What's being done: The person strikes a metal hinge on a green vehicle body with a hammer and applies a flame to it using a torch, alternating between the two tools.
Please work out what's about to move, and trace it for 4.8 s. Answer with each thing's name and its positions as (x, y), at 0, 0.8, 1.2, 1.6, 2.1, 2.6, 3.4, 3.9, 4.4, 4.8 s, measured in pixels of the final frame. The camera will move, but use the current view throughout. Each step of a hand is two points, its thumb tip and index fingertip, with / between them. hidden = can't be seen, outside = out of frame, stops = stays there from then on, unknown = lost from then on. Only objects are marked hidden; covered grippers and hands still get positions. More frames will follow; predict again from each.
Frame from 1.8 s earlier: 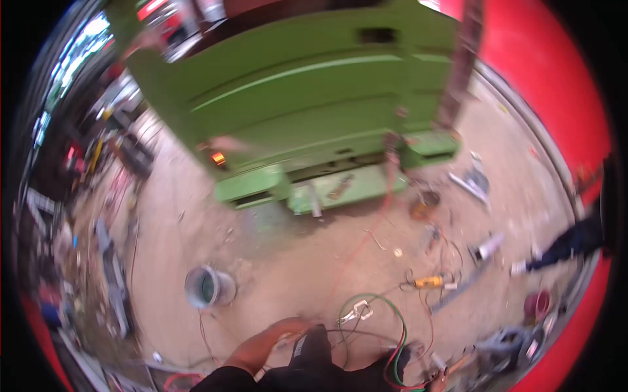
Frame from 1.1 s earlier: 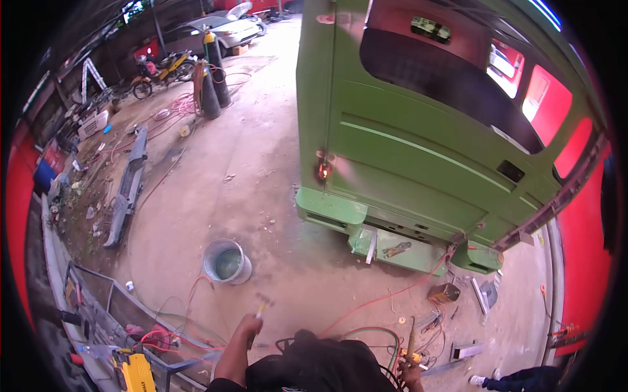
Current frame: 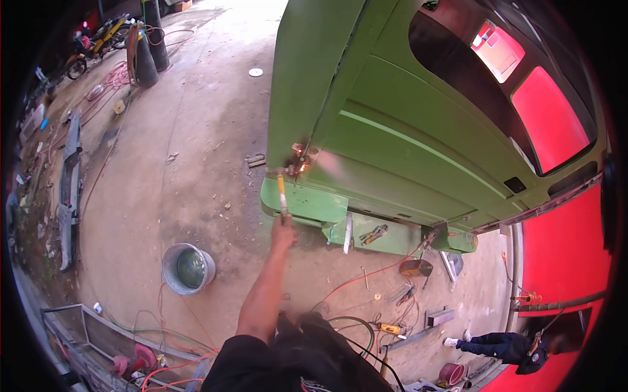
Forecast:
yellow-handled hammer: (282, 194) (287, 190) (288, 187) (288, 190) (267, 201) (260, 200) (279, 207) (310, 212) (306, 208) (308, 197)
brass gas torch with hoses: (384, 367) (387, 366) (387, 365) (392, 354) (413, 336) (411, 332) (411, 337) (407, 339) (395, 325) (397, 317)
left hand: (281, 210)/(283, 213) (280, 205)/(280, 210) (279, 200)/(280, 206) (288, 204)/(290, 210) (282, 210)/(282, 214) (280, 208)/(281, 211) (288, 219)/(288, 223) (308, 234)/(303, 228) (299, 226)/(295, 210) (299, 216)/(298, 198)
right hand: (381, 373)/(380, 367) (379, 382)/(377, 377) (376, 380)/(377, 372) (385, 366)/(387, 358) (406, 347)/(405, 342) (406, 344)/(404, 339) (407, 348)/(405, 343) (403, 351)/(401, 347) (393, 343)/(392, 336) (396, 338)/(394, 329)

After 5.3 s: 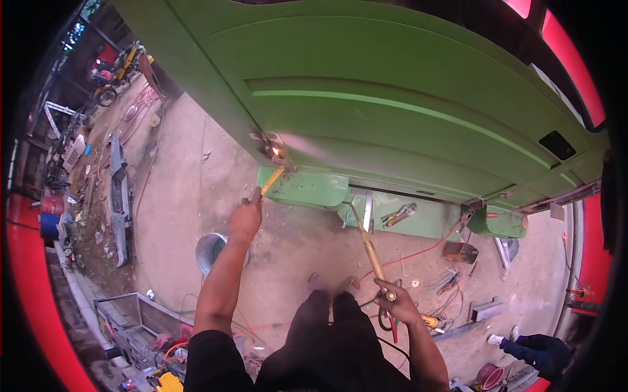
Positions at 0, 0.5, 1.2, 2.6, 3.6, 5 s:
yellow-handled hammer: (268, 185) (248, 263) hidden hidden hidden hidden
brass gas torch with hoses: (374, 259) (328, 210) (325, 198) (325, 190) stops
left hand: (262, 205)/(259, 187) (244, 275)/(242, 267) (273, 365)/(269, 365) (283, 378)/(279, 378) (285, 377)/(282, 378) (292, 378)/(282, 375)
right hand: (376, 299)/(376, 280) (336, 250)/(333, 226) (343, 230)/(334, 215) (338, 217)/(330, 201) (336, 222)/(326, 205) (338, 223)/(327, 206)

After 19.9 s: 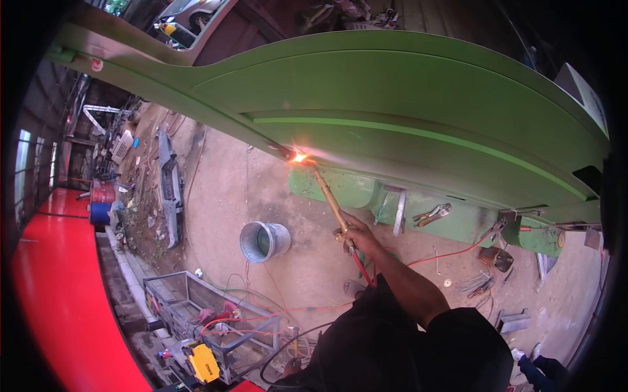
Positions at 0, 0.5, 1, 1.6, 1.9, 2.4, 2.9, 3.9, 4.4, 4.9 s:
right hand: (346, 234)/(340, 209) (341, 226)/(340, 210) (342, 223)/(341, 208) (340, 223)/(341, 208) (339, 224)/(340, 207) (347, 232)/(342, 208) (345, 217)/(343, 208) (345, 223)/(343, 208) (349, 232)/(344, 208) (342, 222)/(342, 208)

